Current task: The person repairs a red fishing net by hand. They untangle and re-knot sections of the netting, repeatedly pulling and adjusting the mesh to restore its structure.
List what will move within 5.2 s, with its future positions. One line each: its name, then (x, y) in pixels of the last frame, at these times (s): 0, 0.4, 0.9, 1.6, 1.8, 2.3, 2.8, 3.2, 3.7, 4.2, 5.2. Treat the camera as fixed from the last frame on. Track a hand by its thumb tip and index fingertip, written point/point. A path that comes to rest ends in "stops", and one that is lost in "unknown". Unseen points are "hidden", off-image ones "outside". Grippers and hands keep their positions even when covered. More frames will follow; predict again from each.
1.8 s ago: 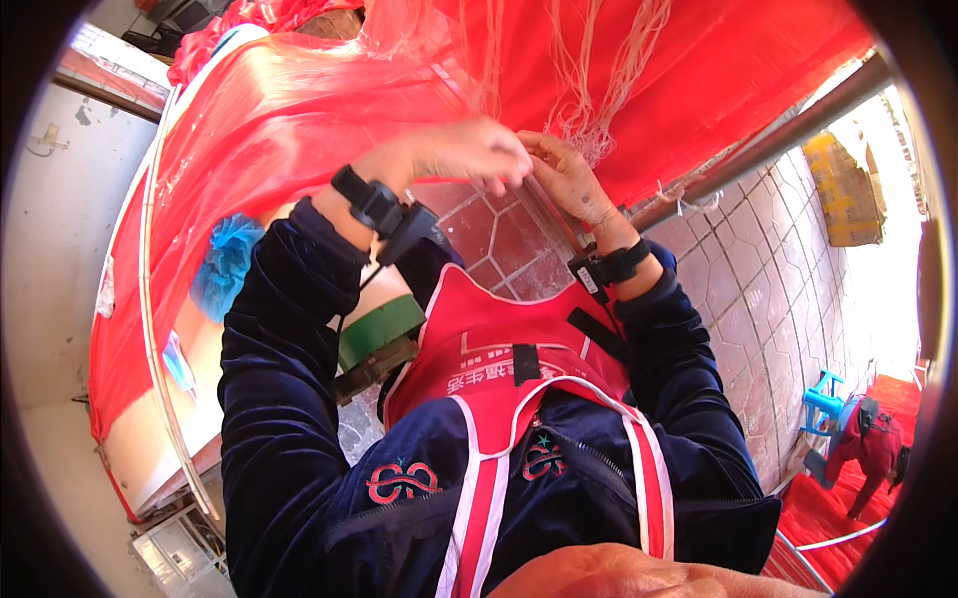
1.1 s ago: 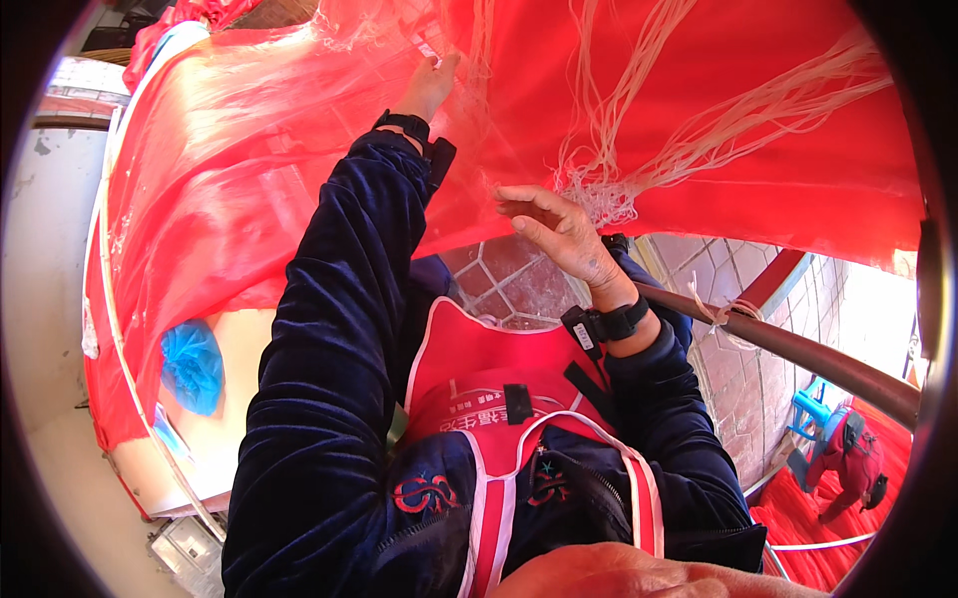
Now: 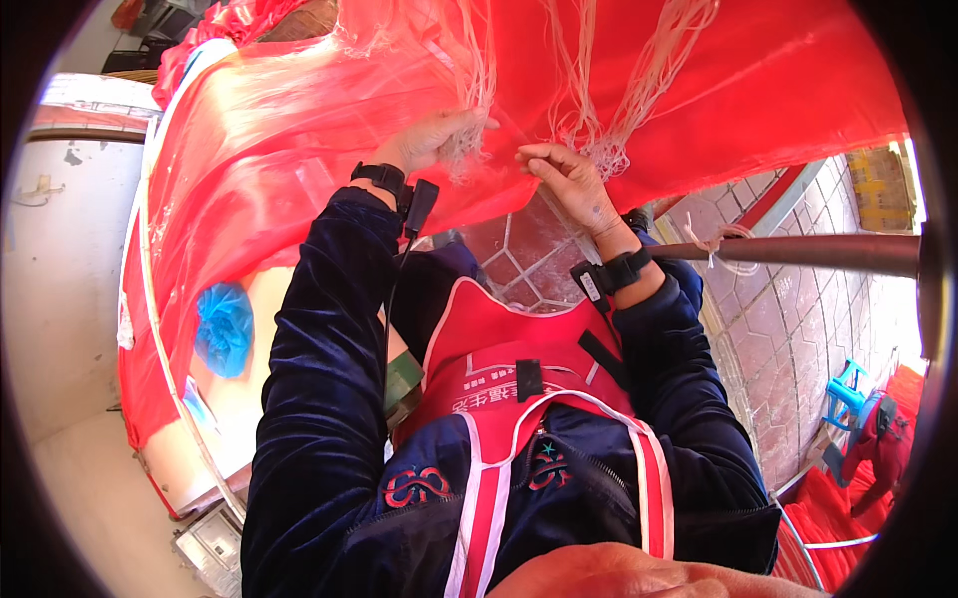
tangled bundle of pale net strings: (467, 132) (456, 192) (506, 270) (516, 294) (521, 313) (510, 311) (514, 277) (512, 286) (519, 267) (504, 298) (506, 286)
left hand: (474, 104)/(490, 120) (439, 139)/(486, 144) (523, 260)/(537, 263) (473, 263)/(518, 262) (465, 302)/(531, 298) (519, 303)/(549, 274) (523, 287)/(537, 270) (522, 279)/(530, 269) (515, 258)/(529, 246) (530, 295)/(531, 283) (524, 274)/(533, 264)
right hand: (532, 165)/(522, 153) (559, 167)/(533, 160) (559, 260)/(544, 251) (598, 321)/(580, 300) (660, 285)/(634, 255) (559, 309)/(543, 284) (552, 293)/(546, 275) (564, 283)/(547, 274) (579, 271)/(569, 268) (557, 287)/(546, 286) (580, 281)/(564, 281)

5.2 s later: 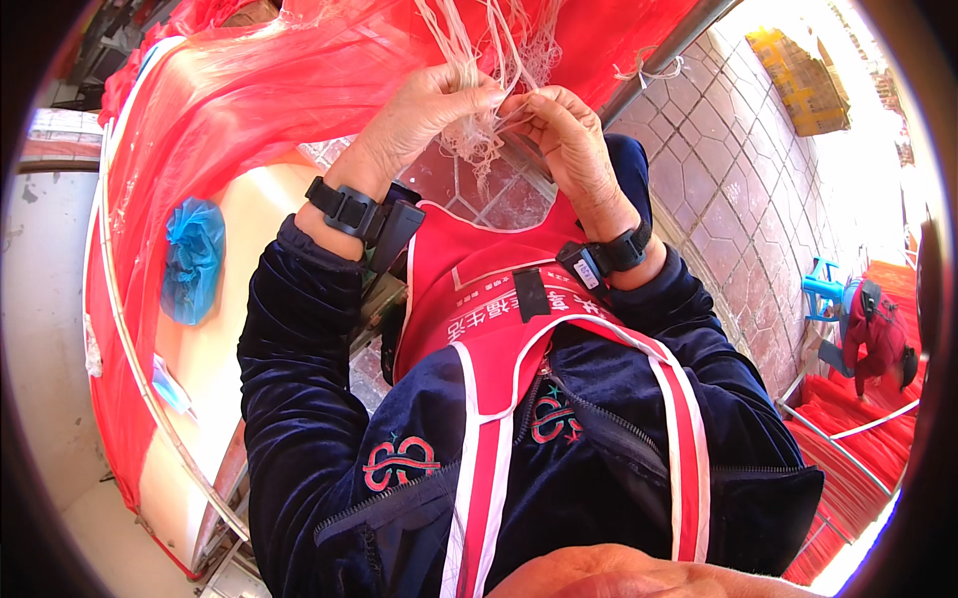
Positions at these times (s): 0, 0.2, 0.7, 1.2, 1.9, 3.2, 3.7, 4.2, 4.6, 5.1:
tangled bundle of pale net strings: (479, 117) (482, 117) (481, 121) (480, 121) (481, 121) (482, 119) (481, 116) (487, 105) (476, 116) (461, 85)
left hand: (494, 92)/(498, 95) (491, 97)/(497, 96) (495, 102)/(498, 107) (493, 105)/(499, 107) (494, 106)/(496, 107) (500, 102)/(499, 106) (488, 93)/(494, 96) (477, 88)/(484, 91) (488, 75)/(489, 93) (428, 42)/(438, 45)
right hand: (541, 98)/(528, 101) (549, 96)/(535, 97) (515, 104)/(507, 101) (518, 104)/(510, 106) (524, 105)/(517, 104) (522, 106)/(515, 109) (526, 107)/(516, 109) (551, 99)/(539, 98) (547, 106)/(535, 107) (575, 98)/(567, 97)

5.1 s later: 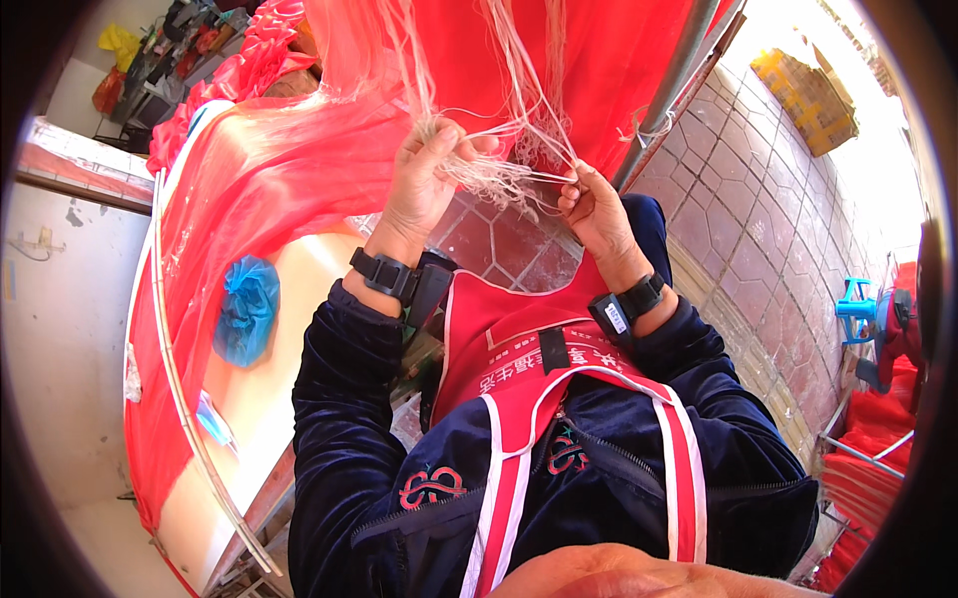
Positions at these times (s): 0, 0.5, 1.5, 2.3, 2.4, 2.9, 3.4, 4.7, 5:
tangled bundle of pale net strings: (482, 164) (465, 161) (470, 153) (479, 192) (479, 191) (477, 193) (485, 190) (484, 174) (479, 175)
left hand: (449, 130)/(457, 132) (384, 122)/(406, 128) (376, 121)/(389, 119) (473, 148)/(493, 137) (475, 151)/(493, 136) (476, 144)/(483, 128) (499, 161)/(509, 169) (471, 134)/(484, 123) (467, 134)/(475, 132)
right hand: (584, 165)/(577, 165) (603, 163)/(597, 158) (681, 149)/(662, 128) (595, 172)/(579, 167) (591, 177)/(574, 175) (565, 219)/(548, 221) (509, 235)/(495, 229) (527, 115)/(502, 117) (531, 112)/(505, 113)

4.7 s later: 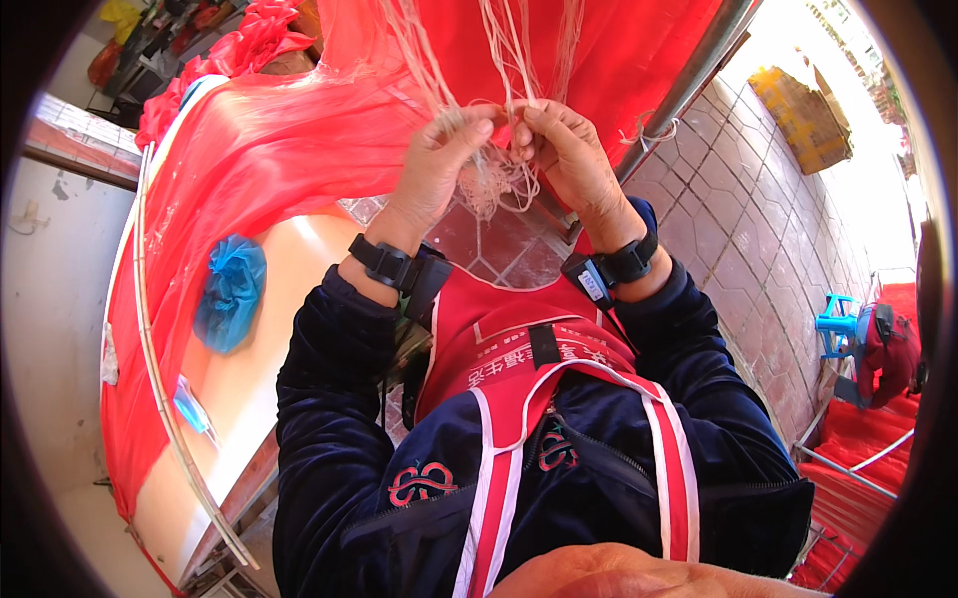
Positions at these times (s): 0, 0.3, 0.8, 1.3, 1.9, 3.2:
left hand: (478, 122)/(492, 113) (475, 122)/(483, 121) (484, 139)/(490, 136) (479, 129)/(483, 128) (496, 138)/(501, 138) (466, 110)/(477, 115)
right hand: (537, 109)/(511, 108) (542, 106)/(515, 105) (568, 93)/(537, 90) (531, 110)/(522, 103) (510, 119)/(502, 127) (515, 112)/(511, 122)

